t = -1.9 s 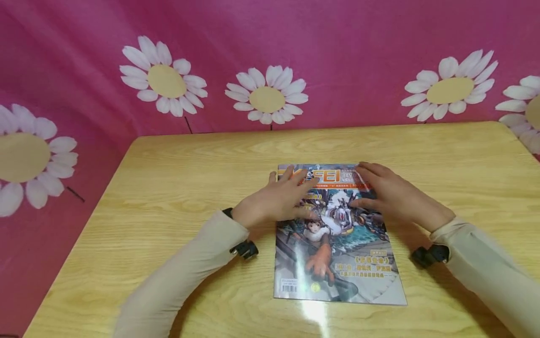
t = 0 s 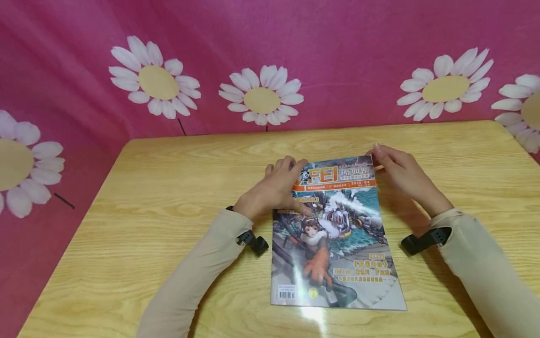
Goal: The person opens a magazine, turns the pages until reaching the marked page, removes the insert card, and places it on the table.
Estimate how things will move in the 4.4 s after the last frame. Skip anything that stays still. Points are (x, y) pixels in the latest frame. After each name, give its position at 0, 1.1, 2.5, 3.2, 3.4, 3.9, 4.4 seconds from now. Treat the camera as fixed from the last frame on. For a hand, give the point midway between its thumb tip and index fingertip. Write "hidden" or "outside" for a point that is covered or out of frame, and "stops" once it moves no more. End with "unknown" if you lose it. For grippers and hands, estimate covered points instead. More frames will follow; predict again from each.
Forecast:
illustrated magazine: (331, 232) (331, 235) (277, 235) stops
left hand: (312, 185) (296, 187) (257, 198) (280, 194) (281, 195) (281, 192) (281, 190)
right hand: (367, 154) (356, 179) stops

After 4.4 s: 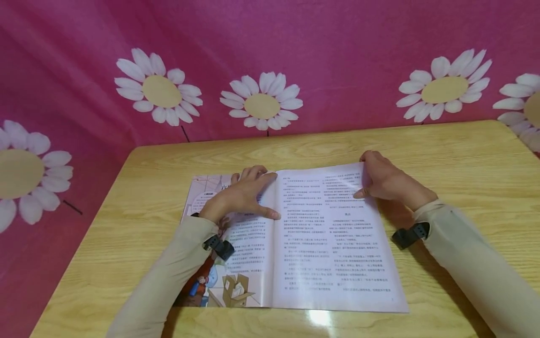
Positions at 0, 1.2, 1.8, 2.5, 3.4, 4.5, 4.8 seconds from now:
left hand: (282, 193) (282, 193) (301, 196) (305, 188) (302, 182) (298, 173) (297, 182)
right hand: (356, 180) (363, 175) (354, 179) (357, 180) (359, 169) (353, 170) (351, 173)

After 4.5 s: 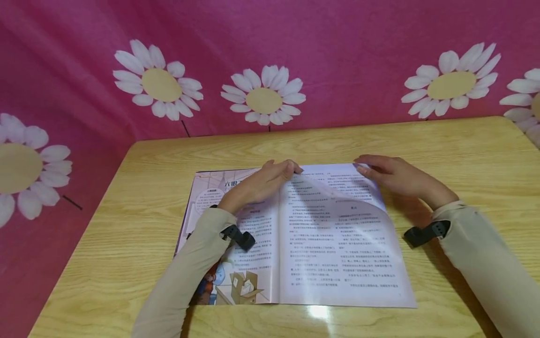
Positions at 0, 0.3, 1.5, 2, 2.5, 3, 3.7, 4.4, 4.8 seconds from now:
left hand: (300, 170) (299, 179) (285, 194) (286, 196) unknown
right hand: (356, 167) (354, 170) (350, 176) unknown

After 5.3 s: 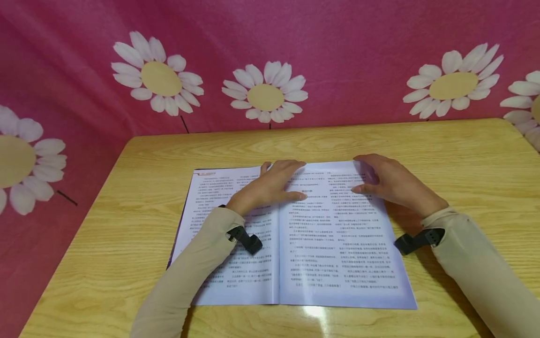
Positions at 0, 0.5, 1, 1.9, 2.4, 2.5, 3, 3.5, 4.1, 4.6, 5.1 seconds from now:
left hand: (308, 178) (306, 177) (306, 177) (305, 176) (307, 173) (306, 172) (306, 169) (311, 171) (311, 193) (304, 201) (300, 203)
right hand: (353, 176) (352, 177) (353, 175) (355, 161) (367, 149) (368, 149) (368, 154) (358, 171) stops

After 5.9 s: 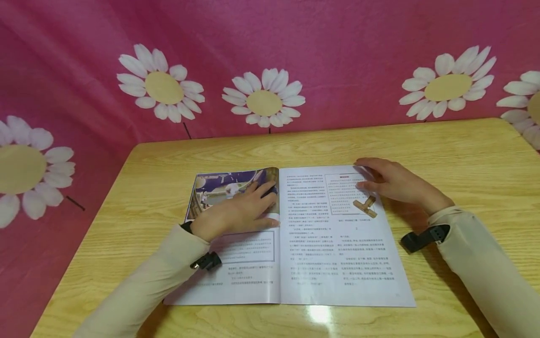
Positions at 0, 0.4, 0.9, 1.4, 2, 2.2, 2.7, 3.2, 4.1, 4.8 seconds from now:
left hand: (278, 214) (277, 213) (289, 204) (287, 209) (294, 197) (297, 190) (307, 185) stops

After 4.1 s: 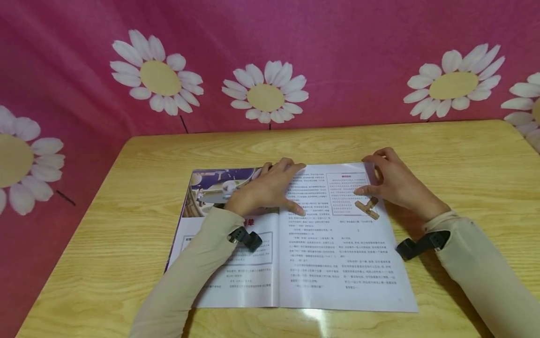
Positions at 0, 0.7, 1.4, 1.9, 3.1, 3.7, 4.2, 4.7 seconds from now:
left hand: (308, 187) (308, 186) (306, 183) (307, 182) (307, 186) (308, 183) (297, 198) (296, 201)
right hand: (358, 176) (358, 176) (358, 175) (355, 169) (361, 175) (357, 179) (352, 184) (352, 186)

